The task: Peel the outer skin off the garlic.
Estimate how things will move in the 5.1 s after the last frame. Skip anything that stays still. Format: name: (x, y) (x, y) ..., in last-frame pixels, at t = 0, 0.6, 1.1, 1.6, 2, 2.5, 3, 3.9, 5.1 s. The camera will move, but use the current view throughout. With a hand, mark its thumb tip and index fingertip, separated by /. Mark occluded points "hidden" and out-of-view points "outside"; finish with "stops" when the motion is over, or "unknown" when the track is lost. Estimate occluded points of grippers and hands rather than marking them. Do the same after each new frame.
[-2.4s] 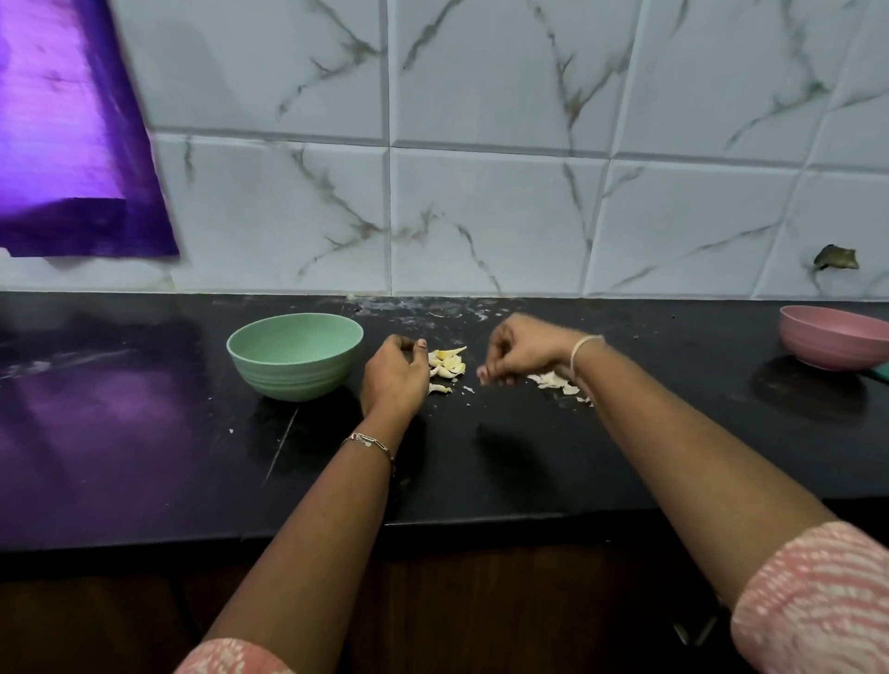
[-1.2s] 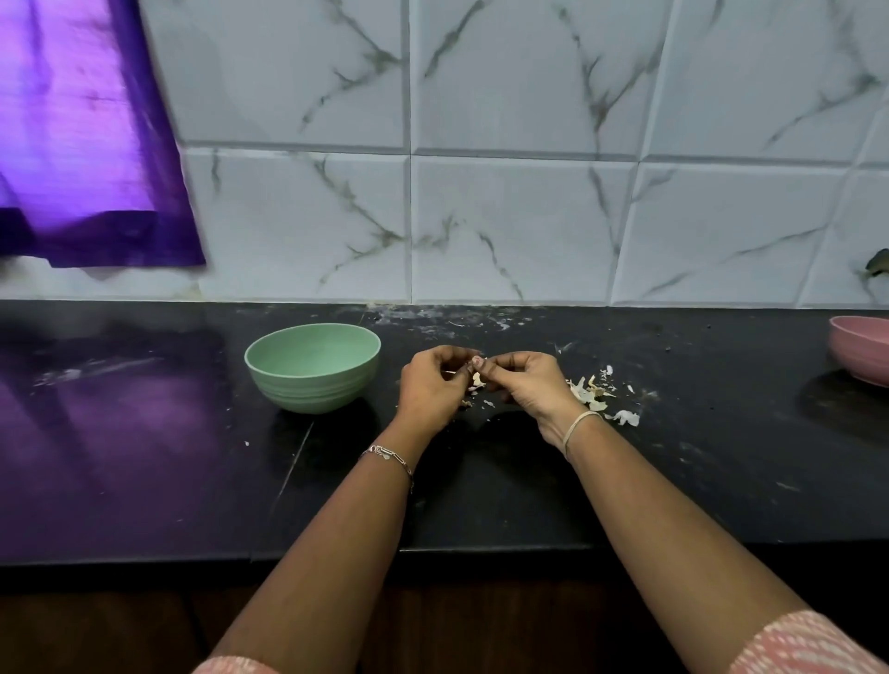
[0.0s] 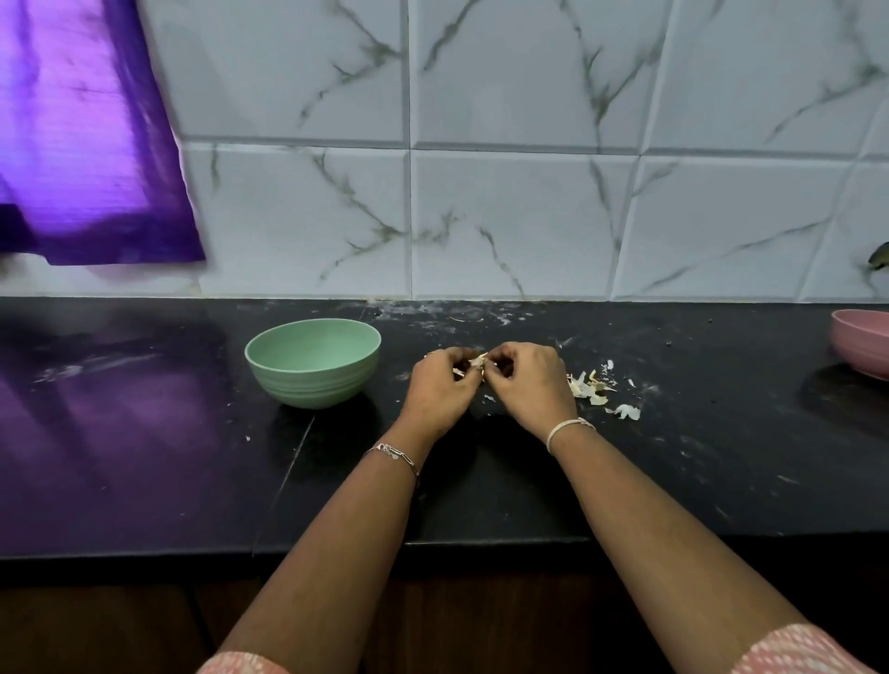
garlic clove: (478, 361) (472, 358) (474, 362) (490, 368) (503, 368) (495, 367) (482, 362) (492, 366) (478, 347)
left hand: (475, 364)/(478, 352) (458, 354)/(474, 350) (464, 358)/(476, 355) (484, 362)/(491, 357) (498, 366)/(496, 362) (493, 364)/(498, 358) (481, 358)/(480, 357) (490, 364)/(501, 364) (474, 346)/(485, 356)
right hand: (486, 361)/(485, 359) (481, 365)/(480, 366) (481, 371)/(483, 372) (547, 358)/(538, 348) (585, 370)/(577, 369) (570, 348)/(562, 337) (488, 364)/(491, 362) (577, 349)/(567, 344) (481, 352)/(485, 350)

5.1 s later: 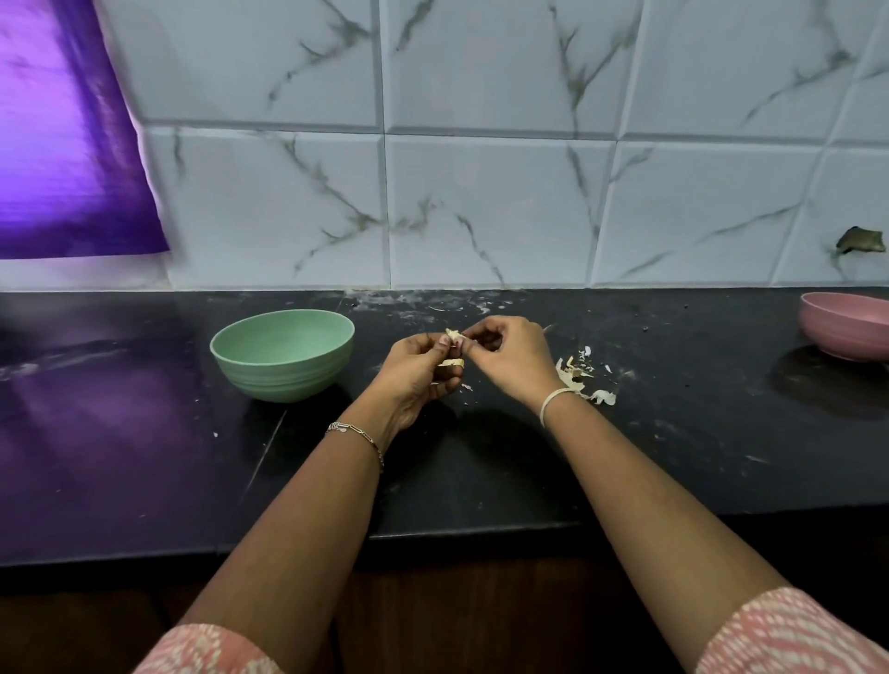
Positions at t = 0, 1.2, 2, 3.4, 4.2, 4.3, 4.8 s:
garlic clove: (454, 336) (451, 341) (458, 337) (452, 338) (473, 347) stops
left hand: (451, 335)/(462, 345) (460, 348)/(458, 340) (457, 340)/(462, 336) (449, 342)/(452, 340) (474, 352)/(474, 346) stops
right hand: (458, 341)/(461, 339) (464, 334)/(463, 334) (556, 347)/(540, 345) (508, 348)/(527, 352) (478, 358)/(480, 352) (479, 356)/(479, 349) (479, 351)/(479, 351)

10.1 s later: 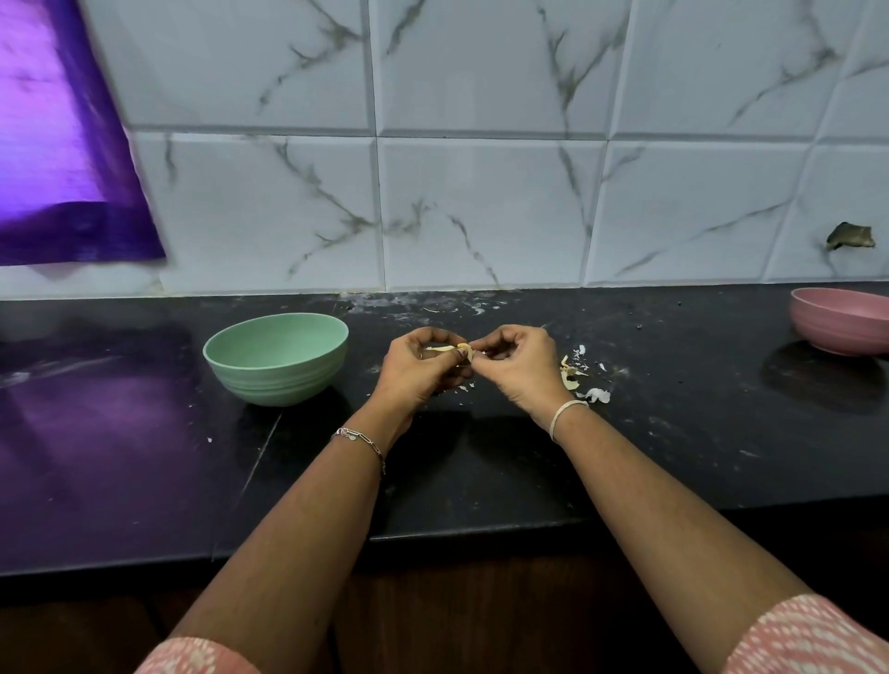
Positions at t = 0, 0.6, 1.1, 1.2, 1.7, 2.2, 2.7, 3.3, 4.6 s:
right hand: (466, 354)/(471, 352) (468, 356)/(470, 351) (470, 359)/(468, 348) (470, 359)/(468, 349) (530, 334)/(522, 335) (485, 348)/(472, 325) (485, 354)/(469, 341) (479, 360)/(476, 349) (509, 348)/(504, 348)

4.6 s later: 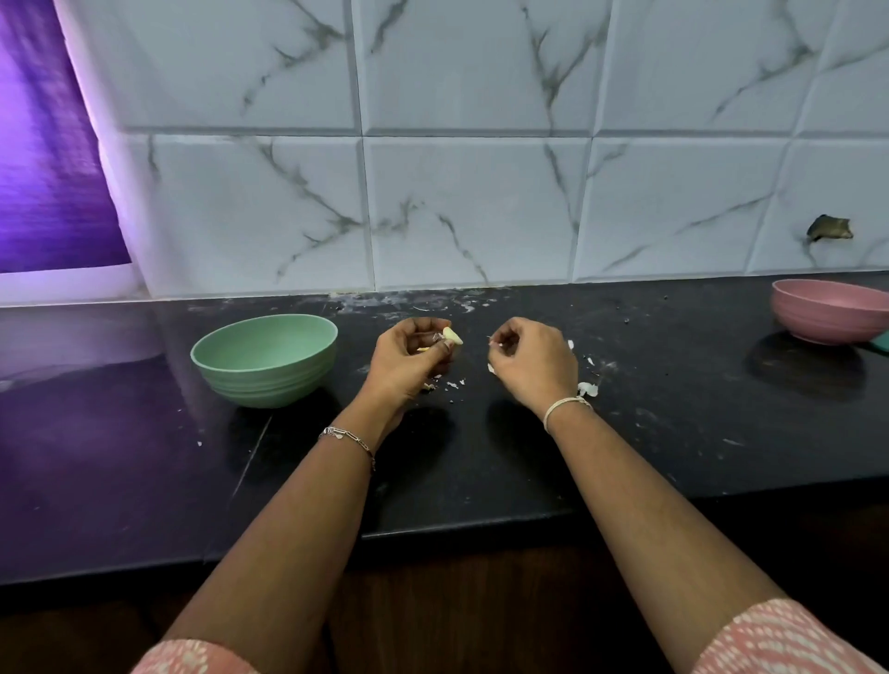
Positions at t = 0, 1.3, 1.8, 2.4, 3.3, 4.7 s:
garlic clove: hidden hidden hidden (420, 345) (454, 352) (442, 342)
left hand: (451, 346)/(449, 331) (301, 318)/(319, 313) (401, 347)/(408, 340) (393, 369)/(395, 360) (437, 366)/(451, 361) (444, 345)/(440, 337)
right hand: (498, 344)/(493, 345) (447, 354)/(422, 343) (438, 349)/(425, 347) (414, 347)/(421, 346) (464, 315)/(474, 333) (446, 355)/(446, 346)

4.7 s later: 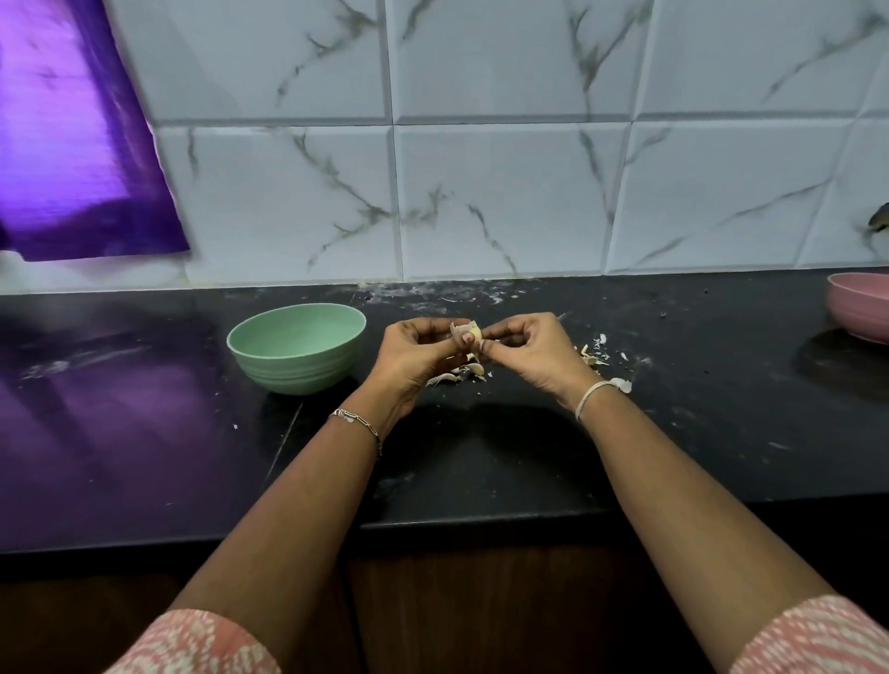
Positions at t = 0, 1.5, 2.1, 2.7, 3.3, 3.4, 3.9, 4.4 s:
garlic clove: (471, 333) (475, 338) (476, 343) (470, 338) (500, 403) (497, 400) (500, 395) (503, 390)
papery garlic skin piece: hidden hidden hidden hidden (493, 340) (506, 335) (530, 338) (526, 342)
left hand: (473, 337)/(469, 329) (475, 340)/(476, 335) (477, 344)/(478, 337) (464, 332)/(464, 337) (489, 339)/(479, 331) (501, 334)/(488, 331) (524, 347)/(519, 342) (520, 332)/(513, 331)
right hand: (475, 347)/(475, 338) (474, 351)/(480, 349) (470, 351)/(478, 354) (474, 337)/(475, 334) (500, 397)/(506, 397) (498, 396)/(502, 394) (498, 390)/(508, 391) (498, 380)/(505, 386)

